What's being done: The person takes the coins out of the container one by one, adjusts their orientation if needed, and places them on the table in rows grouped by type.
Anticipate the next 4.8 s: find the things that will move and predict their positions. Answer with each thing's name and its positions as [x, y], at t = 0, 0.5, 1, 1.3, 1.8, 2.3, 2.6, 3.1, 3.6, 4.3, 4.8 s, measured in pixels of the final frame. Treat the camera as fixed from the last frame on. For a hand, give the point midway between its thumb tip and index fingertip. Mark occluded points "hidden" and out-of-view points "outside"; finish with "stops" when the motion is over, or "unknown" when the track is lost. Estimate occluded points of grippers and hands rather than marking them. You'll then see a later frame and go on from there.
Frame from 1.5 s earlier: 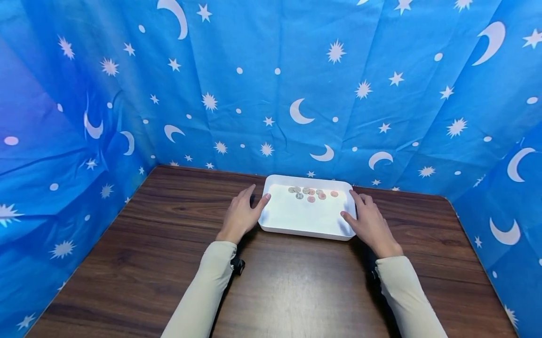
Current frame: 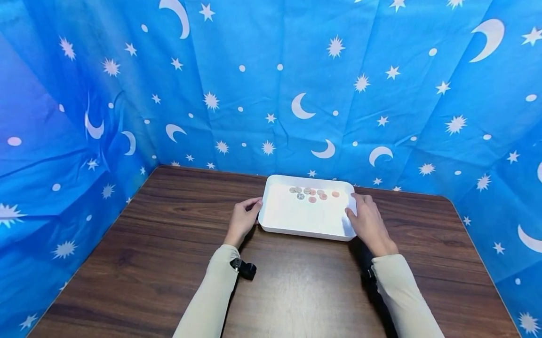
right hand: [337, 200] [320, 194] [305, 192] [301, 192] [301, 198] [300, 199] [298, 200] [300, 200] [301, 200] [305, 205] [301, 205]

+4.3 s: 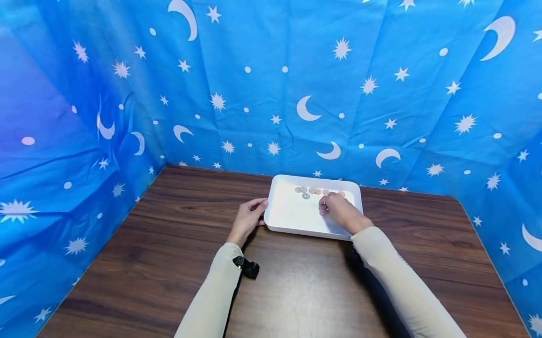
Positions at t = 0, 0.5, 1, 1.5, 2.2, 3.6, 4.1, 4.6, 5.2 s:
copper coin: [322, 207] [322, 209] [314, 214] [305, 219] [283, 231] [270, 247] stops
right hand: [309, 208] [305, 208] [299, 213] [290, 218] [271, 229] [260, 244] [260, 244] [268, 232] [304, 202]

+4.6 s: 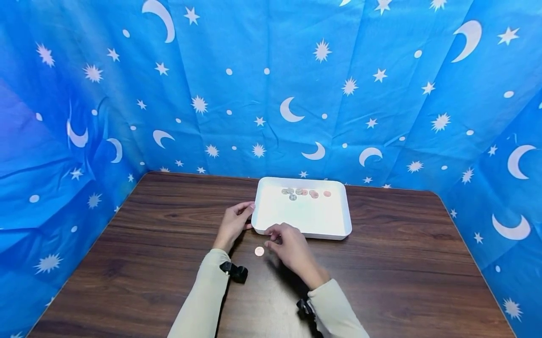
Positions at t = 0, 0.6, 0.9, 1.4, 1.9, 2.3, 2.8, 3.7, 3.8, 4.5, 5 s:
right hand: [255, 237] [291, 204] [300, 196] [304, 194] [303, 195] [303, 194] [302, 195] stops

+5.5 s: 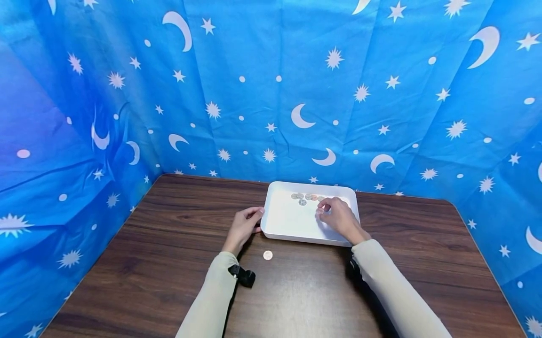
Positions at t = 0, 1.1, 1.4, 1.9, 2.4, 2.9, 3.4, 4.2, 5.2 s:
copper coin: [320, 211] [304, 230] [294, 239] [285, 251] [282, 255] stops
right hand: [306, 211] [289, 230] [282, 239] [273, 251] [271, 255] [270, 254] [270, 253] [273, 249] [298, 213]

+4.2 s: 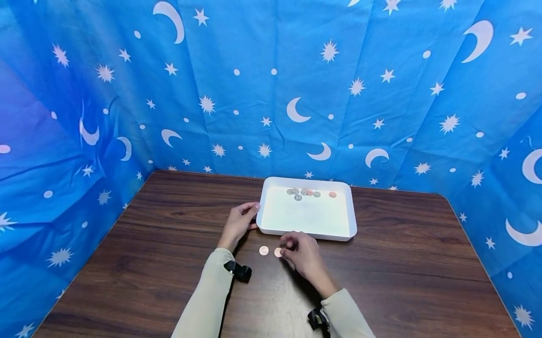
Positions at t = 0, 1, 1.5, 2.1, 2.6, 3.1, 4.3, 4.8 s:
copper coin: [332, 194] [332, 194] hidden hidden [332, 195] [326, 203] [318, 207] [318, 208]
right hand: [270, 245] [294, 209] [303, 202] [311, 197] [316, 199] [310, 205] [304, 208] [304, 208]

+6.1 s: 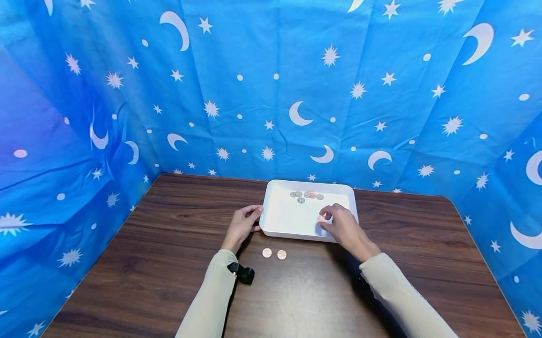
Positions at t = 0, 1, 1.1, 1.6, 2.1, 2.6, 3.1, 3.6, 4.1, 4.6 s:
copper coin: [321, 219] [303, 248] [300, 250] [297, 256] stops
right hand: [307, 219] [289, 248] [287, 250] [284, 255] [284, 256] [289, 244] [298, 213] [302, 200] [307, 198] [304, 203]

